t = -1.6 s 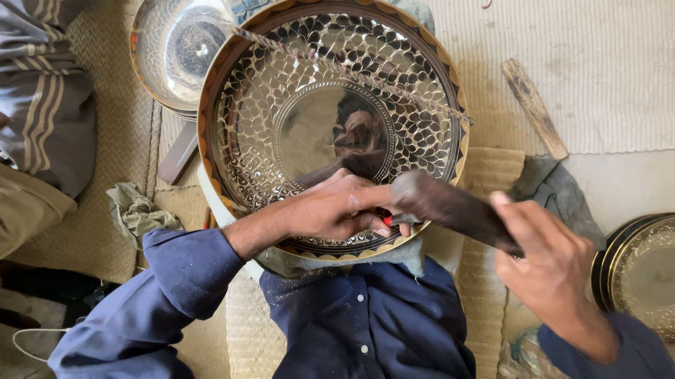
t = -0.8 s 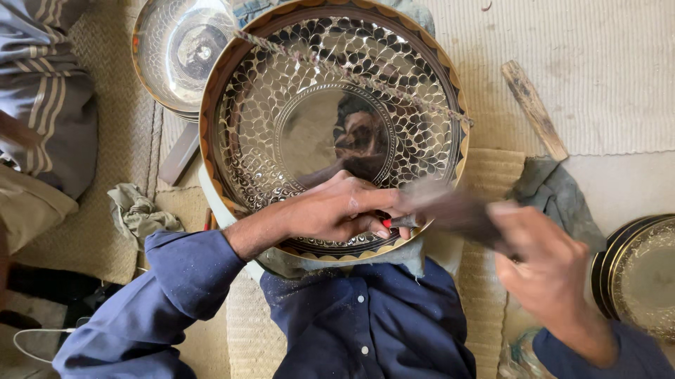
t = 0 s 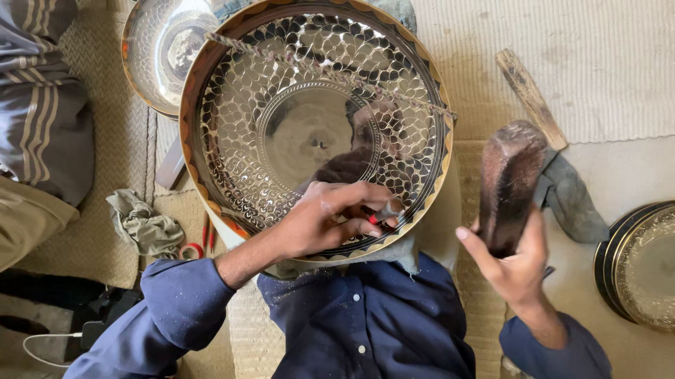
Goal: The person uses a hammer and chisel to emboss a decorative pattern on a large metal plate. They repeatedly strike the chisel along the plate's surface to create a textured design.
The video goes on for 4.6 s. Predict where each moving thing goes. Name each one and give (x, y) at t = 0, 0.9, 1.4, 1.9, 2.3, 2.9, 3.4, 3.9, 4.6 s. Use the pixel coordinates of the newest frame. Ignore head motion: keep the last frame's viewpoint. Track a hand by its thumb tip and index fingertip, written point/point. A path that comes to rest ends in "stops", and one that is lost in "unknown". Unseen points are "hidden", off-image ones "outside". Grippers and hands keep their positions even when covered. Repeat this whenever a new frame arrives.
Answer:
dark wooden mallet stick: (508, 195) (481, 181) (480, 167) (456, 188) (457, 191) (521, 232) (547, 230) (504, 219) (501, 210)
small metal chisel with red tape: (384, 213) (383, 200) (385, 199) (383, 205) (383, 206) (377, 186) (396, 213) stops
left hand: (379, 228)/(399, 200) (375, 220)/(393, 184) (374, 220)/(389, 183) (374, 219)/(397, 188) (375, 224)/(392, 189) (373, 207)/(385, 175) (387, 229)/(417, 200) stops
right hand: (466, 232)/(499, 203) (485, 224)/(496, 159) (484, 218)/(482, 149) (490, 218)/(470, 158) (497, 217)/(481, 160) (449, 234)/(475, 207) (484, 259)/(521, 239) (494, 241)/(526, 206) (495, 232)/(512, 188)

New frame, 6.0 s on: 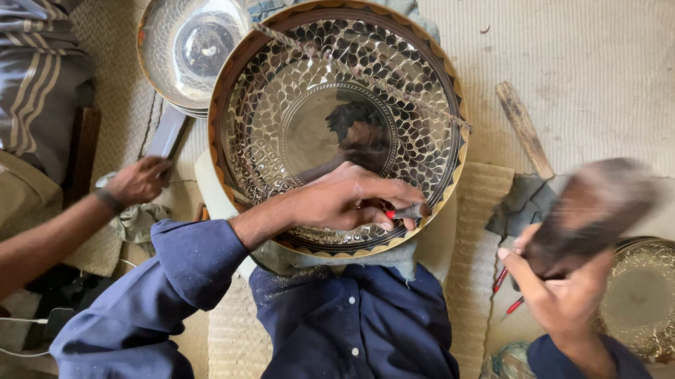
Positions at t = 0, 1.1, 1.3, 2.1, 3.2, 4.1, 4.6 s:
dark wooden mallet stick: (575, 226) (552, 209) (538, 202) (528, 208) (470, 264) (469, 275) (469, 275)
small metal chisel with red tape: (406, 212) (409, 208) (410, 206) (409, 208) (381, 162) stops
left hand: (389, 222)/(427, 197) (388, 220)/(421, 194) (386, 219)/(417, 192) (385, 218)/(419, 195) (380, 179)/(394, 148) (375, 179)/(388, 148) (379, 187)/(392, 147)
right hand: (506, 247)/(532, 230) (501, 244)/(522, 205) (504, 245)/(517, 201) (511, 242)/(535, 194) (465, 264)/(470, 246) outside outside

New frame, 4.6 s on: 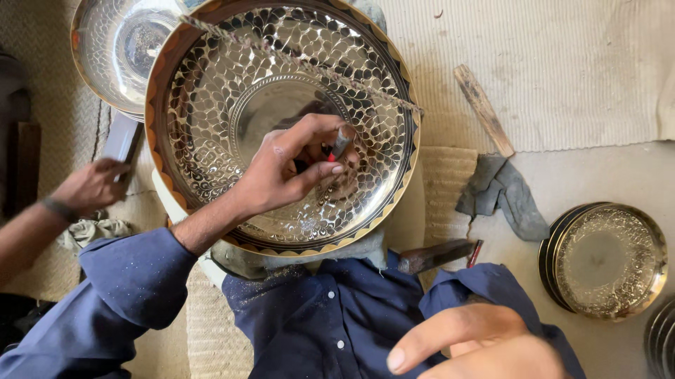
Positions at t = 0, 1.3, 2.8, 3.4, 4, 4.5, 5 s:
dark wooden mallet stick: (435, 256) (563, 275) (450, 207) (454, 208) (463, 228) (481, 189) (560, 144)
small metal chisel with red tape: (339, 145) (375, 197) (370, 203) (368, 203) (349, 171) (345, 196) (347, 199)
left hand: (339, 170)/(348, 127) (362, 210)/(393, 190) (356, 210)/(395, 193) (358, 214)/(395, 192) (348, 192)/(360, 154) (347, 218)/(349, 179) (346, 219)/(350, 178)
right hand: (470, 365)/(457, 376) (515, 262)/(622, 256) (477, 230)/(500, 180) (489, 228)/(495, 184) (437, 242)/(468, 216) (439, 226)/(466, 201) (474, 202)/(514, 166)

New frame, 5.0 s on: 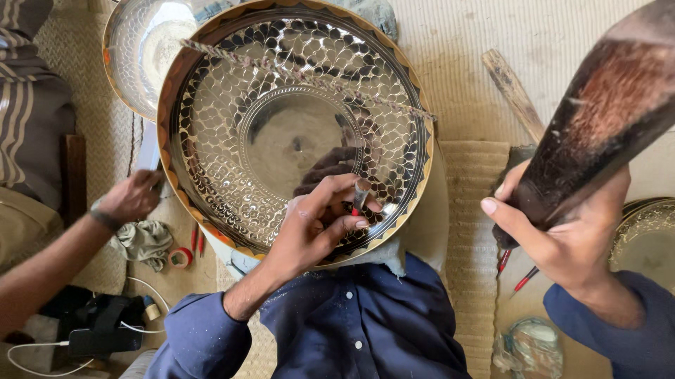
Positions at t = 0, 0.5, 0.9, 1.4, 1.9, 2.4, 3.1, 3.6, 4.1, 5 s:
dark wooden mallet stick: (585, 132) (446, 177) (438, 158) (443, 150) (438, 175) (449, 163) (516, 164) (526, 241) (515, 220) (499, 251)
small metal chisel with red tape: (359, 200) (355, 192) (356, 194) (357, 196) (359, 199) (360, 197) (332, 245) (356, 228) (377, 213) (386, 237)
left hand: (359, 220)/(361, 180) (358, 217)/(359, 175) (356, 216)/(357, 178) (357, 216)/(358, 177) (355, 217)/(359, 181) (358, 218)/(364, 182) (349, 260)/(339, 233) outside (374, 238)/(389, 198) (371, 248)/(407, 227)
right hand: (490, 199)/(531, 159) (497, 202)/(454, 151) (475, 190)/(452, 133) (479, 194)/(451, 122) (488, 200)/(446, 141) (493, 202)/(458, 134) (467, 205)/(513, 149) (444, 232)/(519, 203) (454, 255)/(493, 224) (501, 274)/(521, 247)

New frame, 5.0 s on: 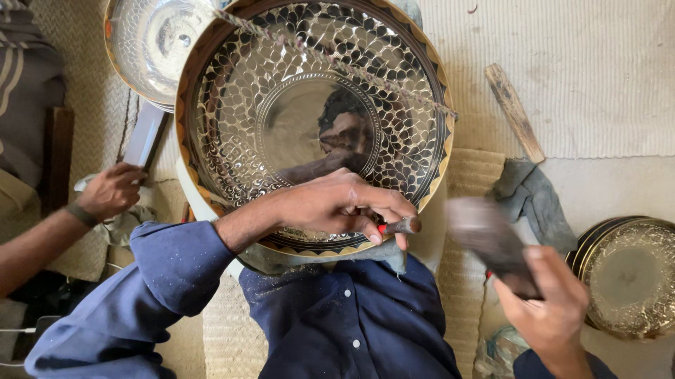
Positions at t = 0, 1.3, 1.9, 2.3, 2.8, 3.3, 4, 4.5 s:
dark wooden mallet stick: (501, 251) (523, 214) (508, 216) (477, 221) (495, 202) (516, 204) (486, 190) (515, 165)
small metal chisel with red tape: (398, 226) (399, 214) (400, 218) (395, 214) (398, 212) (398, 200) stops
left hand: (380, 237)/(420, 218) (386, 231)/(411, 209) (384, 231)/(408, 212) (390, 228)/(412, 207) (389, 229)/(417, 201) (389, 224)/(412, 193) (391, 225)/(412, 191) (390, 222)/(414, 188)
right hand: (499, 274)/(525, 246) (513, 249)/(528, 202) (513, 247)/(522, 197) (494, 248)/(506, 204) (451, 233)/(494, 208) (490, 241)/(528, 198) (499, 223)/(508, 164) (501, 221)/(513, 157)

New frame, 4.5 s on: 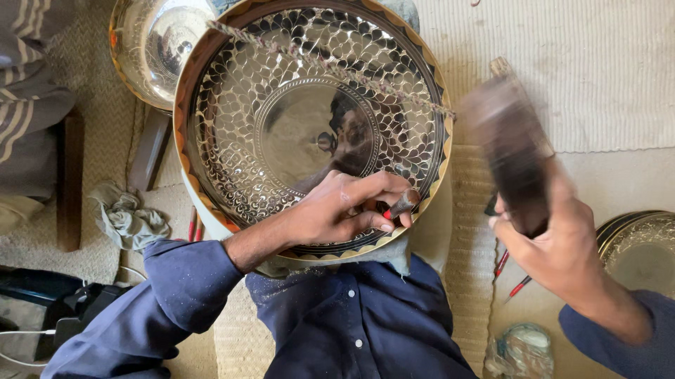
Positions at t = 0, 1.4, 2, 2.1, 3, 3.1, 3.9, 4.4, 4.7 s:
dark wooden mallet stick: (515, 163) (566, 166) (578, 140) (464, 189) (478, 172) (476, 172) (495, 162) (602, 147) (533, 115)
small metal chisel with red tape: (400, 205) (399, 203) (395, 194) (394, 197) (397, 196) (397, 196) (398, 198) (390, 190) (387, 183)
left hand: (389, 225)/(411, 191) (384, 218)/(409, 187) (387, 214)/(403, 176) (388, 214)/(406, 178) (389, 215)/(403, 180) (388, 214)/(404, 177) (384, 214)/(401, 183) (386, 211)/(395, 170) (385, 205)/(387, 162)
right hand: (503, 220)/(512, 155) (491, 212)/(558, 179) (513, 215)/(552, 155) (505, 219)/(506, 166) (508, 209)/(508, 146) (507, 207)/(517, 137) (515, 213)/(514, 143) (513, 191)/(537, 161) (502, 196)/(514, 123)

